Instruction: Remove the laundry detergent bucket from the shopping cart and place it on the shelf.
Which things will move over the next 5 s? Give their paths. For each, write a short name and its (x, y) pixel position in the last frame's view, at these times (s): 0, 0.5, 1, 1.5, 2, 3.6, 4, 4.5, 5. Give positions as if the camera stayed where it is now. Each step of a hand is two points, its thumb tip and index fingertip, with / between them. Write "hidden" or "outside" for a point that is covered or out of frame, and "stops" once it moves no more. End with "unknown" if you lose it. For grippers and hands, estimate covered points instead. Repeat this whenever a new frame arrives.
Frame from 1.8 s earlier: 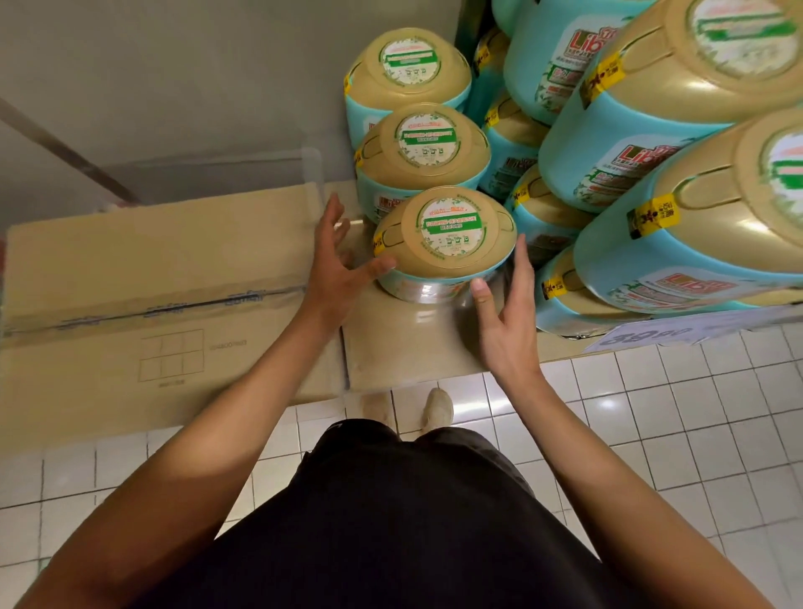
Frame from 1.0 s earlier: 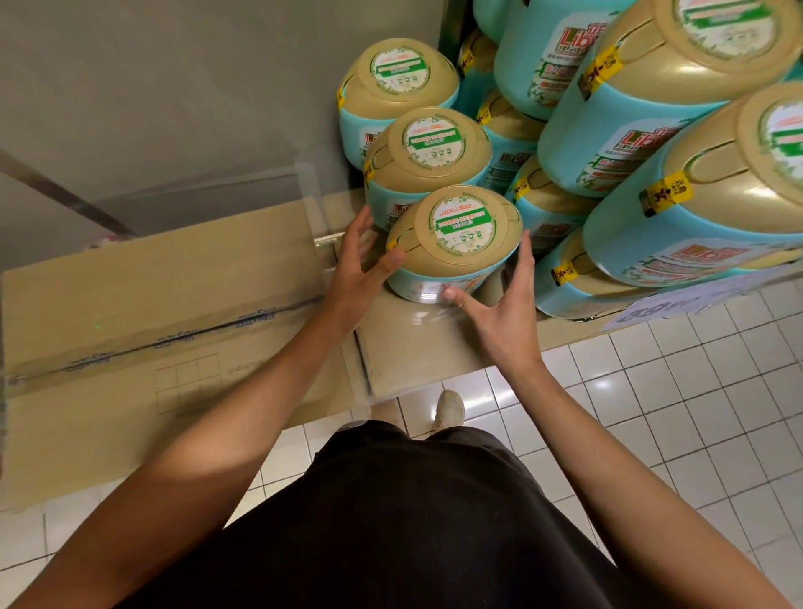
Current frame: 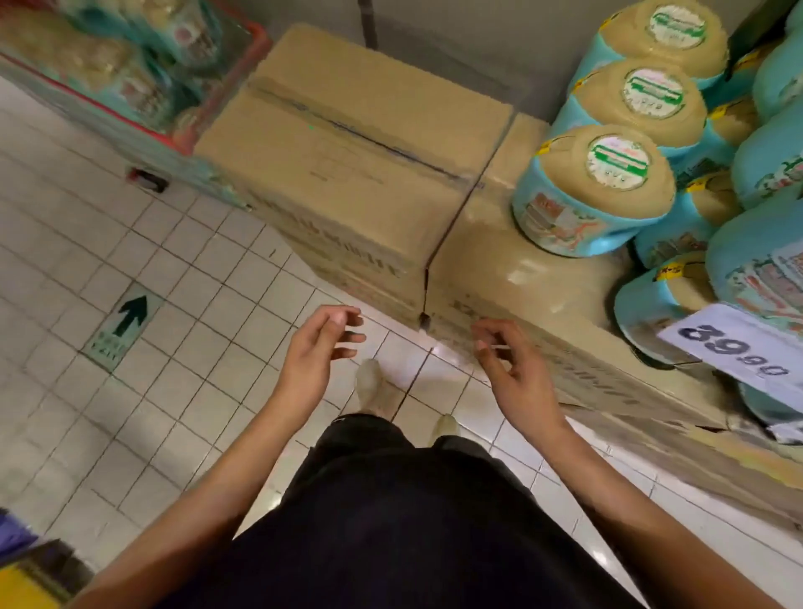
teal detergent bucket with gold lid: hidden (202, 127) (202, 127) (202, 127) (202, 127) (203, 125) (188, 92) (164, 42) outside
left hand: (342, 311)/(360, 314) (47, 455)/(88, 443) outside outside outside unknown
right hand: (479, 344)/(471, 330) (204, 343)/(189, 337) (79, 298)/(75, 296) outside outside (216, 120)/(224, 117) unknown

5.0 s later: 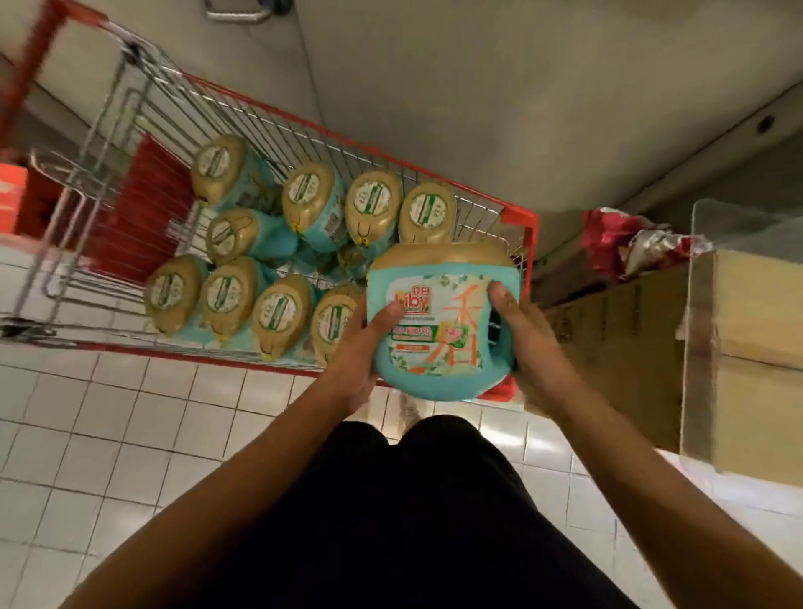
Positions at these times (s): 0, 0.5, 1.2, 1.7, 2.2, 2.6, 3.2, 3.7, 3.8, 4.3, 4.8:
teal detergent bucket with gold lid: (443, 321) (442, 449) outside outside outside outside outside outside outside outside outside
left hand: (410, 303)/(407, 294) (424, 420)/(430, 392) outside outside outside outside outside outside outside outside outside
right hand: (486, 287)/(469, 293) (511, 448)/(474, 428) outside outside outside outside outside outside outside outside outside

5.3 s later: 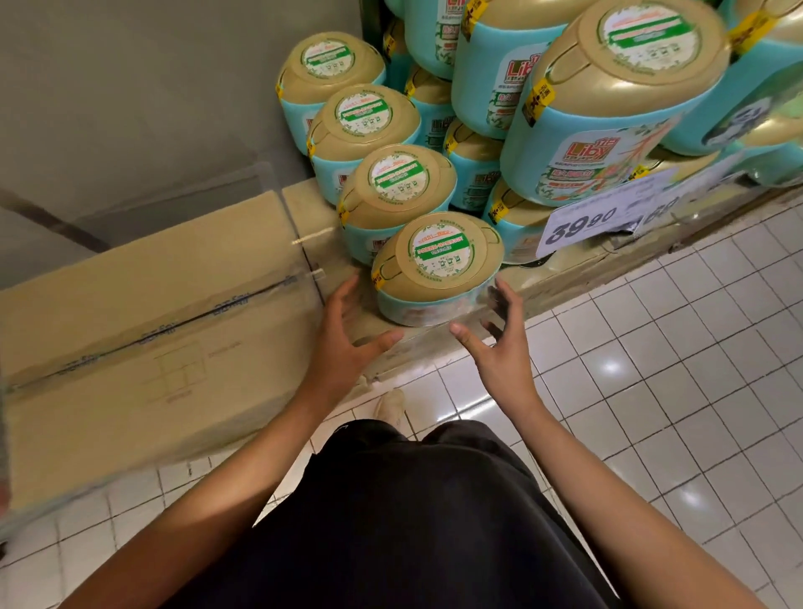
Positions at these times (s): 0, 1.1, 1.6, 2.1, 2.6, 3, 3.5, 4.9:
left hand: (404, 336)/(363, 277) outside outside outside outside outside outside outside
right hand: (451, 326)/(492, 280) outside outside outside outside outside outside outside

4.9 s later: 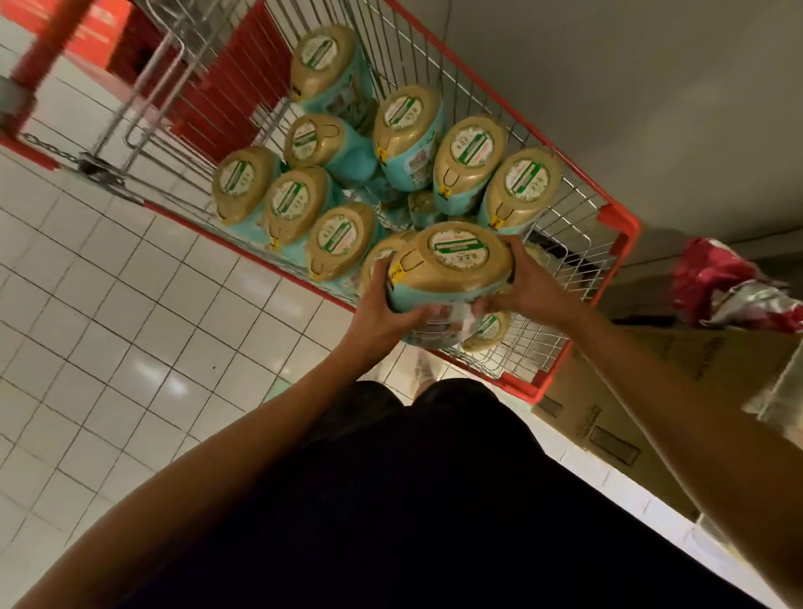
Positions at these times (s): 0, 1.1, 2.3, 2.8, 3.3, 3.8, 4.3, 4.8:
teal detergent bucket with gold lid: (448, 281) outside outside outside outside outside outside outside
left hand: (436, 307)/(407, 261) outside/(609, 592) outside outside outside outside outside outside
right hand: (470, 305)/(482, 240) outside outside outside outside outside outside outside

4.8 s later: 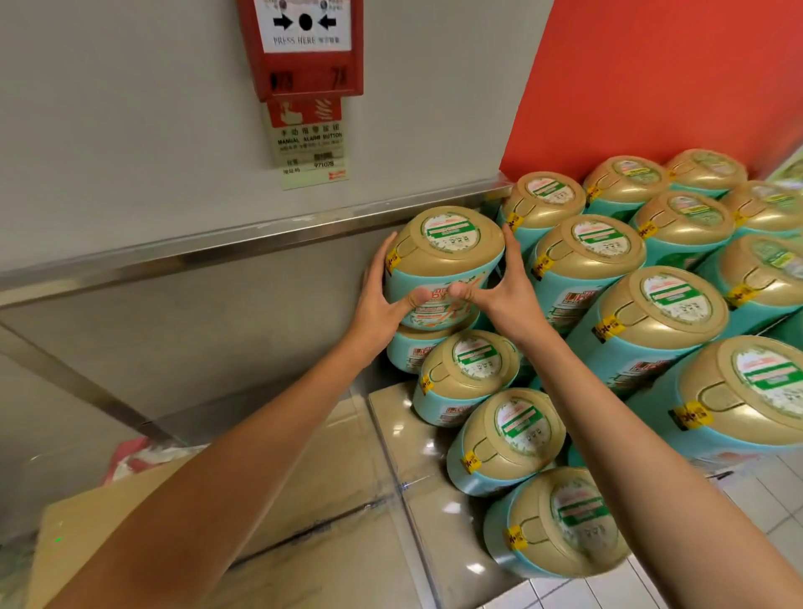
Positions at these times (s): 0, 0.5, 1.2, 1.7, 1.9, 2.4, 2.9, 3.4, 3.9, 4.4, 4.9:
teal detergent bucket with gold lid: (443, 266) (459, 264) (454, 266) (456, 268) (455, 269) (455, 265) (453, 267) (453, 269) (453, 269) (453, 269) hidden
left hand: (438, 289)/(397, 242) (443, 317)/(403, 277) (437, 341)/(405, 303) (441, 343)/(407, 303) (441, 341)/(409, 302) (446, 334)/(411, 297) (445, 336)/(408, 301) (412, 338)/(392, 311) (397, 459)/(387, 433) outside outside
right hand: (448, 288)/(496, 229) (465, 277)/(527, 238) (427, 325)/(492, 271) (431, 326)/(493, 273) (432, 329)/(494, 277) (439, 326)/(484, 283) (446, 326)/(486, 288) (465, 343)/(492, 307) (548, 444)/(557, 413) outside outside

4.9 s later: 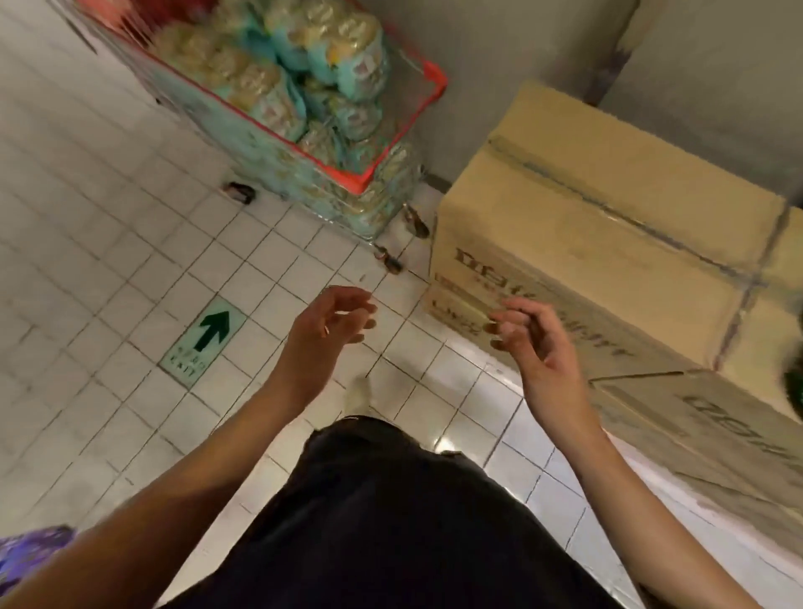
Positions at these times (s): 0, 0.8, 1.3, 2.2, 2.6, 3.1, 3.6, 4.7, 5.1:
teal detergent bucket with gold lid: (358, 57) (358, 57) (358, 57) (358, 57) (364, 50) (351, 49) (350, 8) (388, 238) (436, 350)
left hand: (365, 309)/(368, 300) (135, 110)/(163, 120) (172, 52)/(180, 58) (322, 61)/(322, 62) (342, 66)/(347, 69) (331, 57)/(345, 69) outside/(346, 36) (395, 188)/(411, 226) (462, 299)/(464, 330)
right hand: (504, 324)/(498, 306) (259, 144)/(260, 142) (257, 14)/(262, 25) (360, 40)/(384, 10) (366, 61)/(381, 19) (350, 51)/(368, 11) outside (392, 239)/(407, 281) (447, 390)/(450, 404)

